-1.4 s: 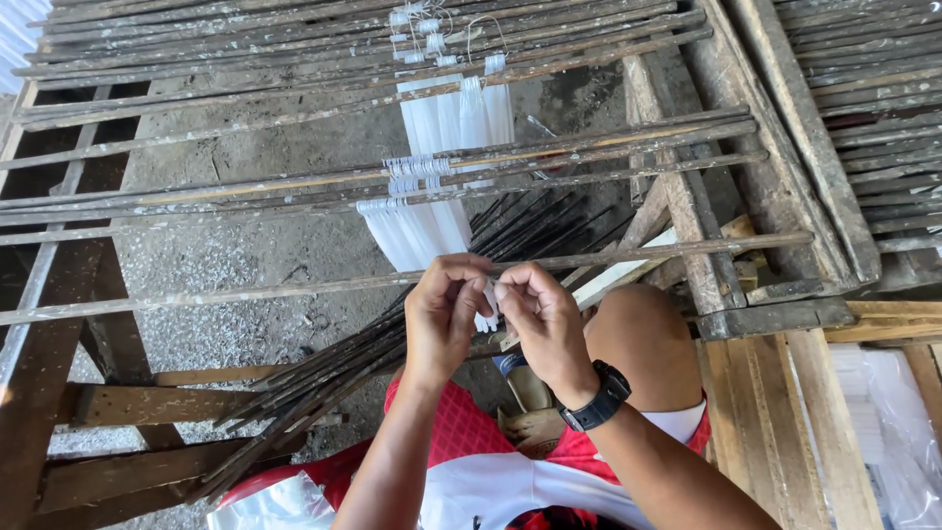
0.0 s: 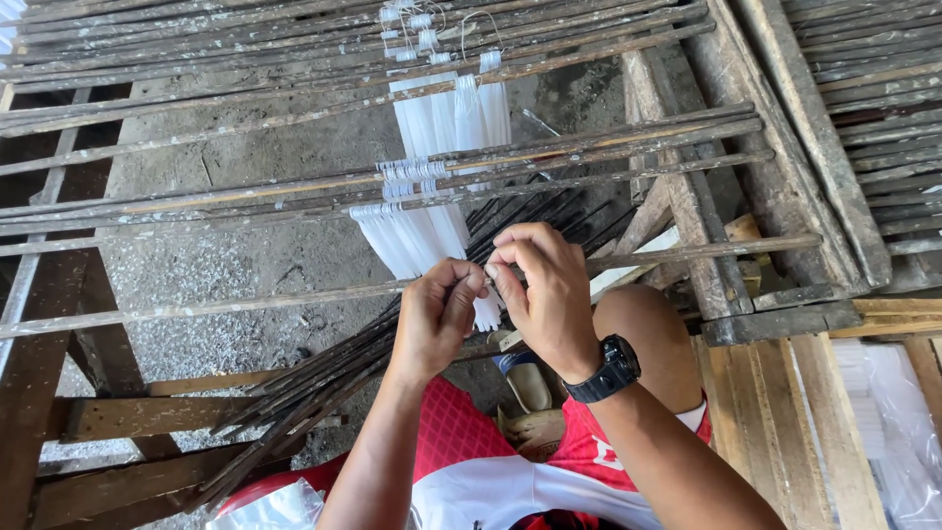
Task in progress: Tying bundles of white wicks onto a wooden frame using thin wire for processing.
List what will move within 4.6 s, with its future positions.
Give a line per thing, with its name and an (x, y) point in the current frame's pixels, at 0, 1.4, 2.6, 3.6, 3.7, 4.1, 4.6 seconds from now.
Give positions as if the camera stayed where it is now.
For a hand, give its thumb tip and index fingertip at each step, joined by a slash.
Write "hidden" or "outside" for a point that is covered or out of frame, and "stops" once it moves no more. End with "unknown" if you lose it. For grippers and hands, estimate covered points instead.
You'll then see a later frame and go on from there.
wooden rod with bundle of white candles: (478, 278) (483, 277) (499, 280) (452, 263) (451, 266) (425, 243) outside
left hand: (477, 277)/(486, 295) (485, 286)/(490, 266) (517, 284)/(516, 283) (356, 274)/(333, 252) (359, 294)/(327, 264) (302, 257)/(278, 252) outside
right hand: (491, 265)/(496, 269) (518, 264)/(515, 274) (501, 295)/(507, 290) (518, 270)/(523, 246) (523, 279)/(527, 254) (651, 241)/(653, 195) (547, 170)/(569, 139)

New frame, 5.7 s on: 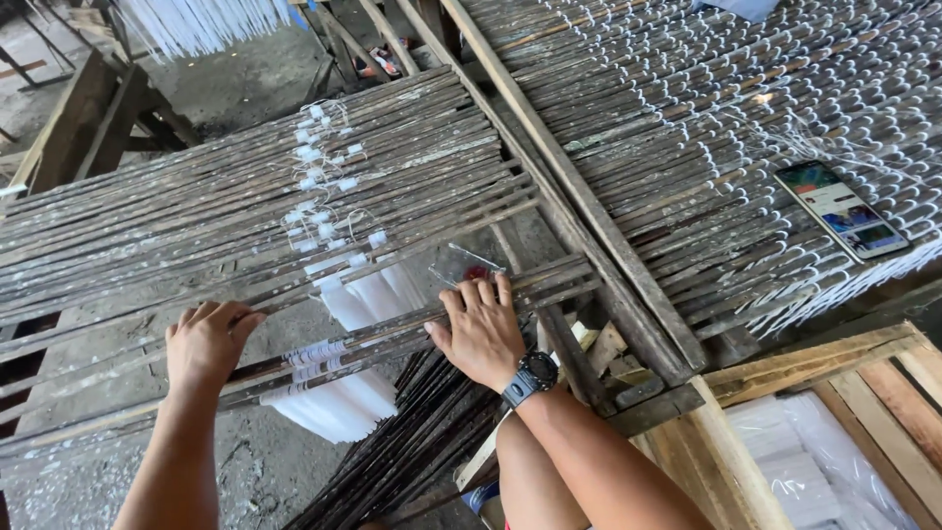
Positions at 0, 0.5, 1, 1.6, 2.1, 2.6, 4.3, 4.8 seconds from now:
wooden rod with bundle of white candles: (286, 393) (286, 393) (286, 393) (286, 393) (283, 414) (288, 405) hidden hidden
left hand: (259, 314)/(247, 312) (289, 319)/(274, 324) (235, 408)/(219, 410) (257, 437)/(226, 422) (233, 418)/(204, 409) (235, 395)/(220, 369) unknown
right hand: (430, 324)/(447, 297) (412, 329)/(395, 307) outside (431, 378)/(423, 350) (442, 372)/(448, 330) (423, 363)/(439, 309) (727, 108)/(732, 112) unknown

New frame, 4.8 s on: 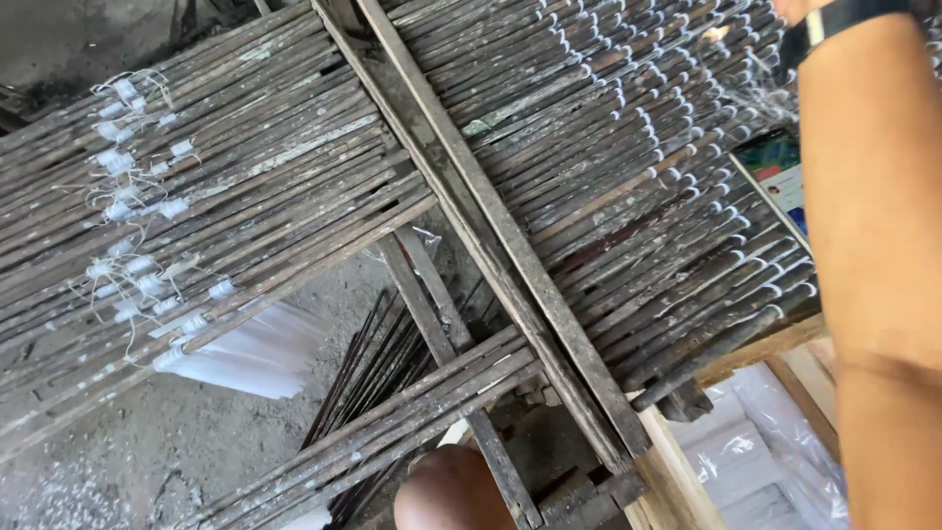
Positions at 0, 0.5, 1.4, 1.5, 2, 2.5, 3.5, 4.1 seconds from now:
thin piece of tying string: hidden hidden (495, 255) (498, 257) (467, 450) outside outside outside

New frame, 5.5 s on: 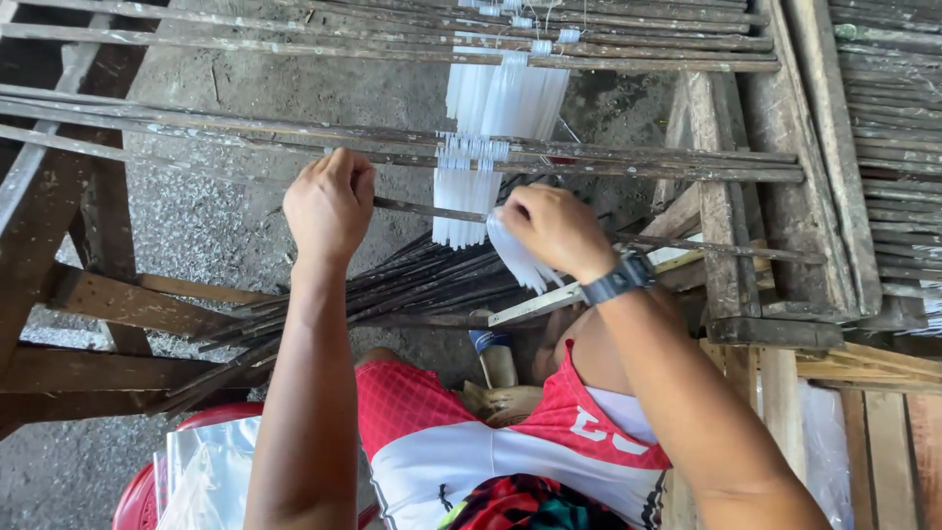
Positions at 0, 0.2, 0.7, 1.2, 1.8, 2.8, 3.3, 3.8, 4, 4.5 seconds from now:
thin piece of tying string: (368, 165) (364, 170) (360, 170) (363, 171) (475, 217) (490, 213) (495, 211) (498, 212) stops
left hand: (369, 173)/(362, 177) (368, 176)/(361, 180) (362, 178)/(356, 184) (364, 182)/(356, 189) (431, 207)/(428, 204) (470, 214)/(463, 213) (481, 214)/(473, 214) (484, 218)/(478, 219) (487, 218)/(484, 221) (499, 225)/(488, 222)
right hand: (504, 213)/(511, 223) (487, 214)/(526, 239) (482, 218)/(502, 230) (491, 206)/(503, 210) (512, 217)/(511, 223) (509, 215)/(508, 221) (509, 214)/(509, 219) (508, 213)/(510, 220) (506, 210)/(510, 218) (537, 218)/(508, 217)

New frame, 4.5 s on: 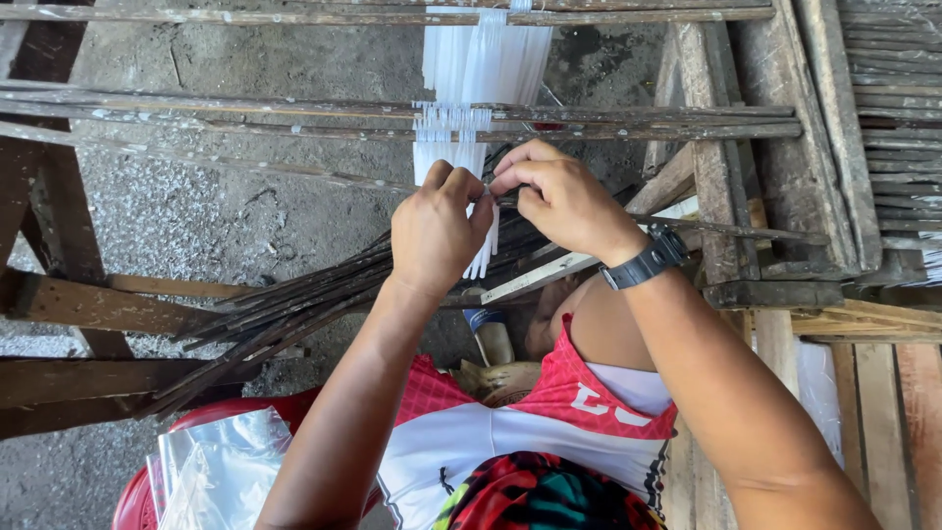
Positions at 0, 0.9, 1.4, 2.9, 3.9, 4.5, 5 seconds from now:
wooden rod with bundle of white candles: (483, 202) (482, 197) (483, 198) (503, 200) stops
thin piece of tying string: (487, 191) (488, 190) (475, 190) (581, 147) (589, 157) (591, 158) (605, 154)
left hand: (486, 202)/(474, 199) (477, 200)/(472, 186) (445, 200)/(435, 199) (566, 152)/(568, 156) (580, 158)/(584, 159) (582, 159)/(581, 163) (595, 158)/(592, 162)
right hand: (526, 192)/(495, 193) (505, 174)/(509, 183) (498, 185)/(503, 207) (604, 143)/(585, 145) (596, 152)/(589, 153) (596, 156)/(592, 157) (613, 149)/(609, 160)

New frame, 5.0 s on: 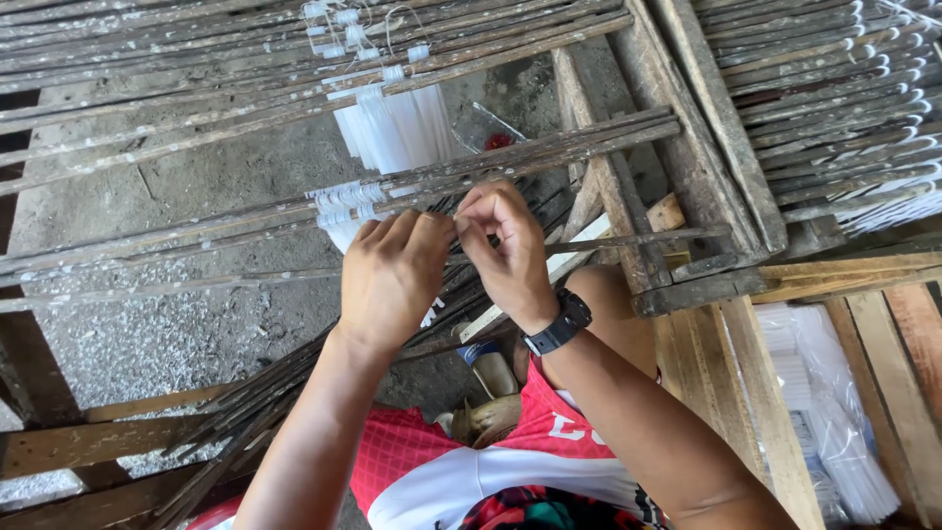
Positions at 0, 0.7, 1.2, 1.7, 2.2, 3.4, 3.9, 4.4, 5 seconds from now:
wooden rod with bundle of white candles: (412, 266) (412, 266) (396, 275) (410, 280) (424, 275) (426, 279) stops
thin piece of tying string: (455, 221) (416, 240) (386, 323) (396, 290) (415, 277) (418, 270) (417, 271) (424, 271) (460, 256)
left hand: (446, 227)/(447, 231) (410, 241)/(410, 248) (396, 321)/(393, 327) (385, 292)/(392, 297) (408, 274)/(400, 275) (405, 261)/(419, 275) (408, 266)/(421, 276) (411, 283)/(418, 263) (439, 265)/(435, 268)
right hand: (460, 216)/(462, 225) (443, 276)/(434, 262) (402, 289)/(389, 300) (412, 286)/(404, 288) (421, 275)/(418, 276) (423, 269)/(424, 265) (418, 266)/(422, 268) (429, 262)/(435, 272) (480, 242)/(485, 254)

